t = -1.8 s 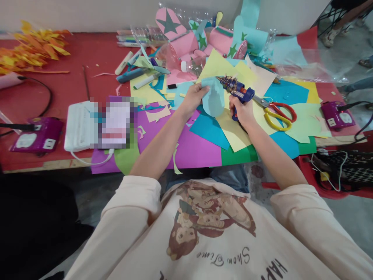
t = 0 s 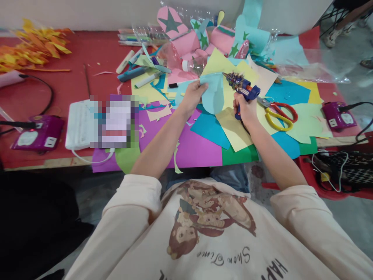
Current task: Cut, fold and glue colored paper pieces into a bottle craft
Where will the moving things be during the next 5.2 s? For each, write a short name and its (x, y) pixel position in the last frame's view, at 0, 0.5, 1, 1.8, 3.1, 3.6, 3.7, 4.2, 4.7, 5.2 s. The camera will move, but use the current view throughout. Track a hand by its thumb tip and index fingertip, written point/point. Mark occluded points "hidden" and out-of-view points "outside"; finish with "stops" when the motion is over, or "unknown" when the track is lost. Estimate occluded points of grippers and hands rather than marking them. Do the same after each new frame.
blue hot glue gun: (244, 88) (247, 86) (270, 94) (302, 103) stops
light blue rounded paper piece: (213, 93) (214, 91) (213, 90) (219, 98) (213, 119) stops
thin yellow paper strip: hidden hidden hidden hidden (214, 94) (212, 102) (211, 104) (211, 105) stops
left hand: (207, 84)/(212, 85) (207, 82)/(211, 82) (207, 82)/(209, 83) (213, 83)/(216, 87) (205, 92)/(204, 95) (203, 102)/(202, 105) (203, 103)/(201, 106) (199, 105)/(200, 107) (199, 105)/(199, 107) (199, 107)/(200, 110)

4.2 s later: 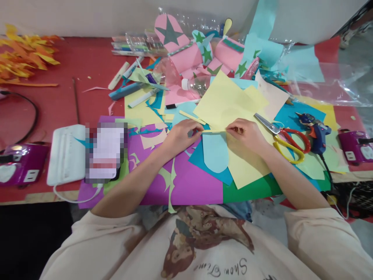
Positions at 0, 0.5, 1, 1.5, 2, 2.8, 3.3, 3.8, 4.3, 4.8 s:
left hand: (201, 132)/(202, 133) (201, 133)/(201, 134) (201, 134)/(202, 136) (200, 134)/(201, 137) (199, 135)/(201, 139) (199, 135)/(201, 138) (200, 135)/(201, 137) (208, 137)/(206, 122) (212, 140)/(211, 128) (210, 141)/(212, 130)
right hand: (228, 131)/(225, 134) (228, 132)/(226, 135) (228, 133)/(226, 136) (228, 134)/(225, 137) (229, 135)/(228, 138) (228, 134)/(226, 137) (228, 134)/(226, 137) (231, 129)/(228, 132) (217, 139)/(220, 137) (219, 139)/(220, 139)

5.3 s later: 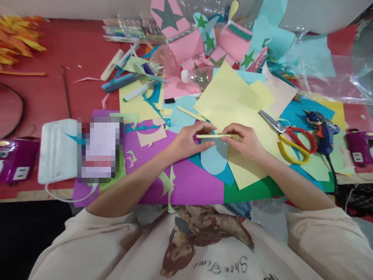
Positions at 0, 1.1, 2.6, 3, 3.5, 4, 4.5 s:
light blue rounded paper piece: (214, 156) (212, 154) (216, 156) (216, 156) (219, 157) (223, 151) (211, 153)
thin yellow paper strip: (214, 136) (211, 133) (215, 133) (216, 134) (215, 133) (218, 129) (211, 131)
left hand: (217, 142)/(215, 132) (215, 135)/(211, 134) (216, 137)/(221, 131) (217, 139)/(225, 133) (209, 132)/(218, 120) (185, 103)/(203, 110) (214, 137)/(209, 132)
right hand: (219, 138)/(222, 138) (220, 138)/(218, 132) (224, 133)/(227, 118) (224, 132)/(227, 117) (224, 132)/(229, 109) (228, 128)/(236, 103) (223, 136)/(228, 112)

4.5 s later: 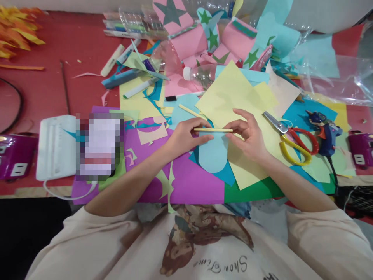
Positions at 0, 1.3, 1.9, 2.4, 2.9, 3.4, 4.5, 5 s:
light blue rounded paper piece: (213, 152) (209, 156) (226, 148) (219, 152) (226, 150) (226, 150) (221, 102) (217, 117)
thin yellow paper strip: (213, 130) (210, 133) (227, 126) (226, 132) (224, 128) (226, 128) (242, 96) (228, 113)
light blue rounded paper piece: (185, 108) (185, 108) (185, 108) (185, 108) (185, 108) (185, 114) (161, 80) (216, 138)
left hand: (216, 136)/(210, 131) (210, 134)/(204, 140) (193, 111)/(195, 117) (198, 113)/(197, 123) (182, 100)/(181, 102) (178, 106)/(177, 102) (147, 82)/(146, 108) (214, 133)/(202, 139)
right hand: (225, 135)/(231, 111) (234, 130)/(236, 109) (250, 113)/(254, 104) (237, 122)/(234, 118) (236, 123)/(239, 115) (239, 119)/(239, 116) (241, 121)/(235, 113) (236, 124)/(231, 119)

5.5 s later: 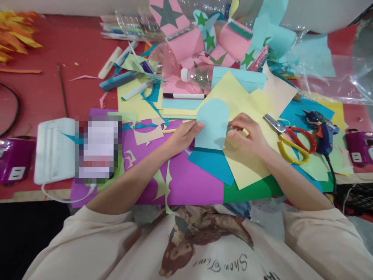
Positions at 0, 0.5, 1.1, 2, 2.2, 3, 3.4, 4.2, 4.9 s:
blue hot glue gun: (323, 129) (323, 129) (323, 129) (323, 129) (321, 131) (302, 121) (275, 107) (269, 111) (256, 120)
light blue rounded paper piece: (212, 124) (240, 107) (220, 155) (220, 155) (220, 155) (220, 155) (220, 155) (227, 154) (217, 150)
left hand: (207, 122)/(196, 134) (199, 117)/(194, 116) (211, 132)/(199, 142) (204, 140)/(217, 137) (202, 137)/(215, 132) (204, 129)/(204, 118) (197, 118)/(204, 124) (223, 167)/(230, 155) (208, 152)/(218, 151)
right hand: (228, 129)/(228, 131) (249, 112)/(251, 111) (226, 133)/(221, 130) unknown

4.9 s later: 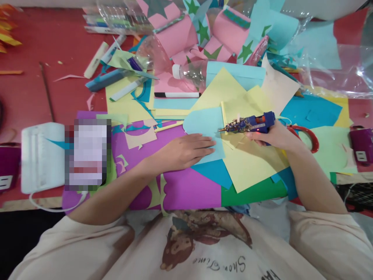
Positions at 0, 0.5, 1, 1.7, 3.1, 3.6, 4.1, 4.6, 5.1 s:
blue hot glue gun: (254, 126) (249, 126) (248, 128) (249, 137) (257, 124) (342, 109) (333, 125) stops
left hand: (204, 155)/(215, 153) (201, 154)/(216, 152) (201, 154)/(216, 152) (201, 153)/(215, 152) (202, 153)/(214, 151) (195, 137)/(198, 139) (175, 114)/(185, 112) (175, 114)/(175, 105) (174, 112)/(173, 110)
right hand: (240, 137)/(257, 138) (241, 139)/(260, 139) (240, 141)/(259, 139) (243, 149)/(257, 146) (251, 131)/(260, 136) (341, 104)/(334, 114) (335, 114)/(338, 115) (239, 123)/(252, 138) (204, 172)/(196, 167)

